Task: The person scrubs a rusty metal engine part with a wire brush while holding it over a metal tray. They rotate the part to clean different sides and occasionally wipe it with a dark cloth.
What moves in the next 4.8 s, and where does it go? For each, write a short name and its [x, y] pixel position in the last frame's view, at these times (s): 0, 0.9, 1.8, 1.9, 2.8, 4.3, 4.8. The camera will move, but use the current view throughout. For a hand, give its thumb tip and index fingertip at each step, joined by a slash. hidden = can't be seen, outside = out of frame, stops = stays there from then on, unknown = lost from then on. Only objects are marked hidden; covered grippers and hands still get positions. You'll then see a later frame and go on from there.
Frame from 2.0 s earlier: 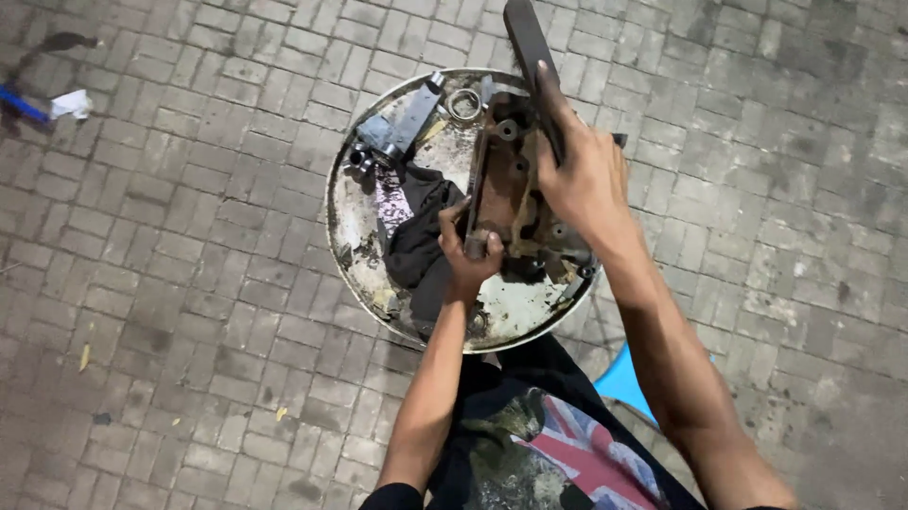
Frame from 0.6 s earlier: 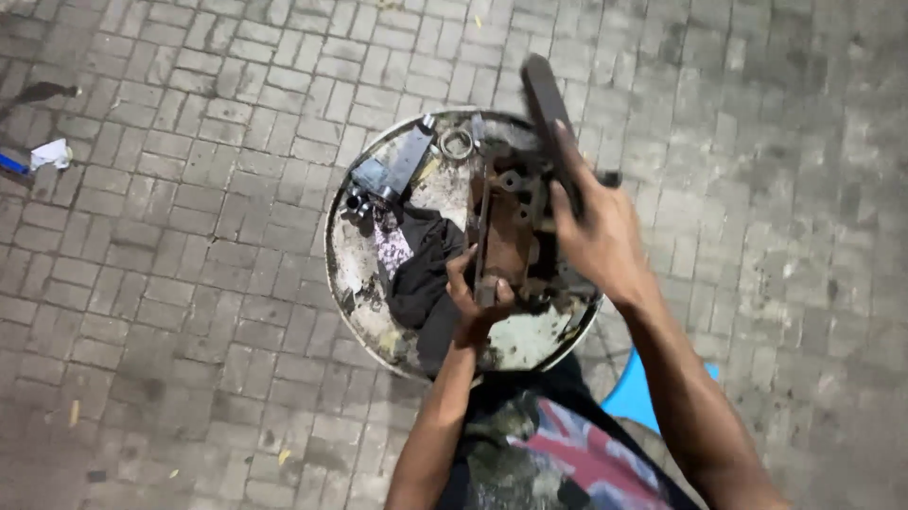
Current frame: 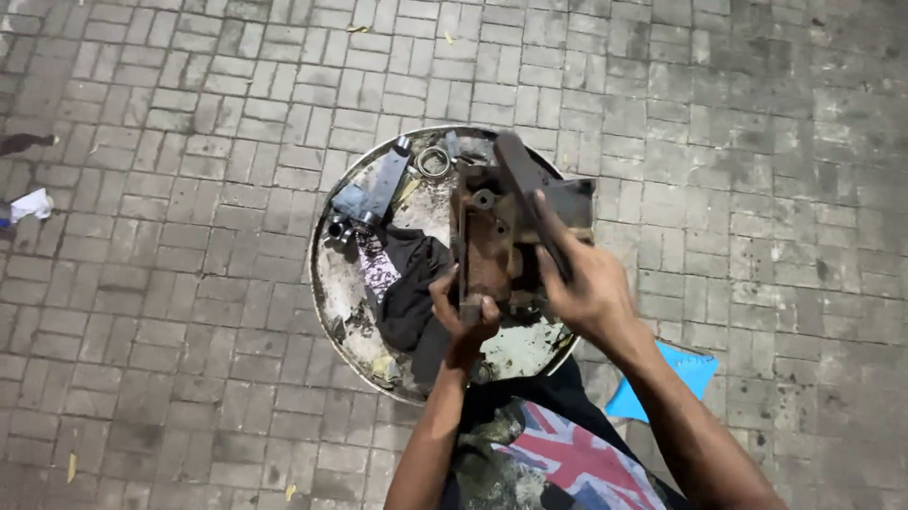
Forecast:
wire brush: [531, 198] [522, 132] [526, 169] [542, 198] [530, 185] [566, 122] [549, 149]
right hand: [539, 256]/[532, 197] [527, 199]/[539, 130] [535, 232]/[527, 169] [542, 263]/[537, 203] [537, 249]/[543, 186] [563, 154]/[572, 99] [555, 198]/[560, 141]

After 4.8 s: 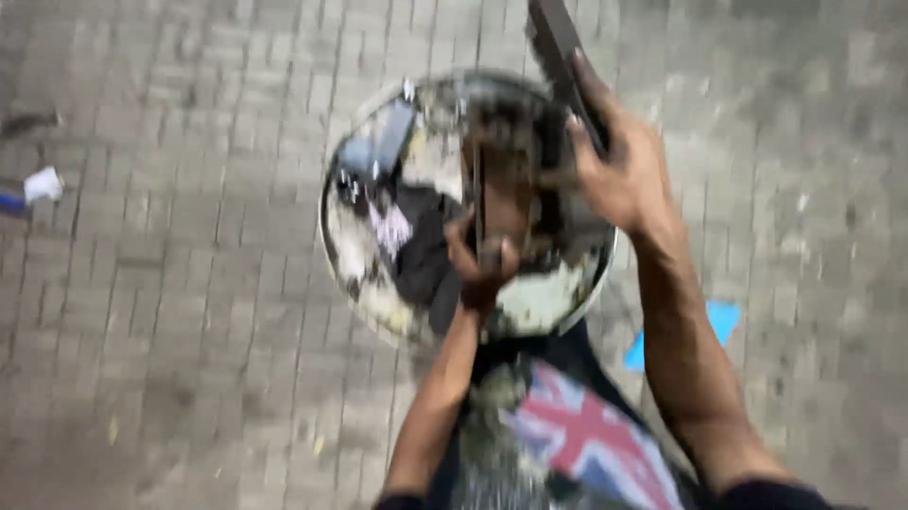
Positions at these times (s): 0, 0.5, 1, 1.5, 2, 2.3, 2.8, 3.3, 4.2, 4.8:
wire brush: [567, 64] [598, 69] [583, 64] [561, 109] [510, 116] [525, 136] [564, 45] [542, 86] [551, 104] [505, 134]
rusty metal engine part: [525, 187] [531, 188] [531, 188] [538, 190] [563, 183] [576, 178] [563, 174] [570, 168] stops
right hand: [576, 122]/[580, 53] [600, 125]/[610, 52] [598, 133]/[606, 65] [613, 148]/[580, 104] [566, 106]/[512, 108] [580, 122]/[528, 136] [621, 11]/[571, 30] [596, 61]/[547, 88] [600, 73]/[555, 106] [552, 112]/[507, 140]

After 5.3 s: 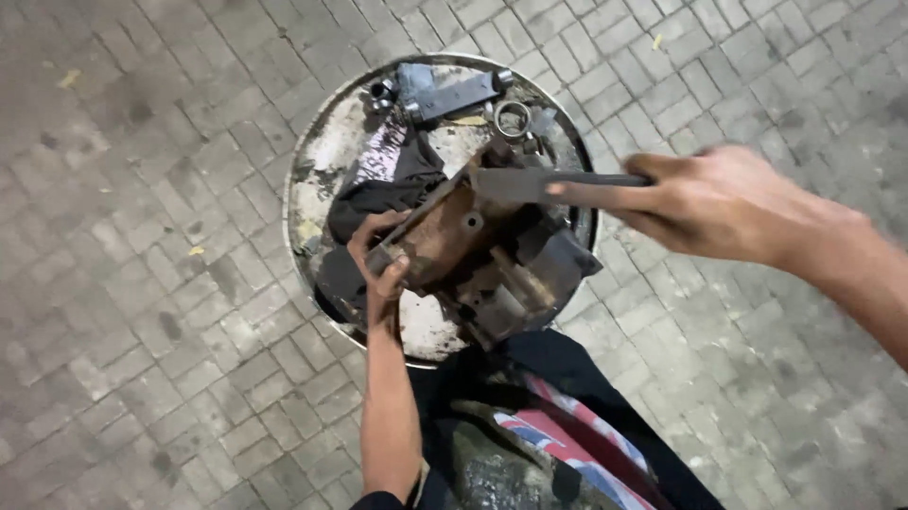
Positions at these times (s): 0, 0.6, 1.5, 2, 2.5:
wire brush: [548, 187] [704, 69] [748, 164] [673, 212] [673, 237]
rusty metal engine part: [482, 251] [489, 243] [528, 259] stops
dark cloth: [362, 208] [362, 208] [362, 208] [455, 265] [491, 150]
left hand: [401, 254]/[406, 221] [406, 252]/[407, 216] [376, 276]/[347, 256] [496, 276]/[473, 254] [522, 156]/[516, 105]
right hand: [616, 215]/[555, 189] [716, 149]/[728, 72] [733, 207]/[772, 166] [660, 246]/[690, 212] [661, 270]/[689, 234]

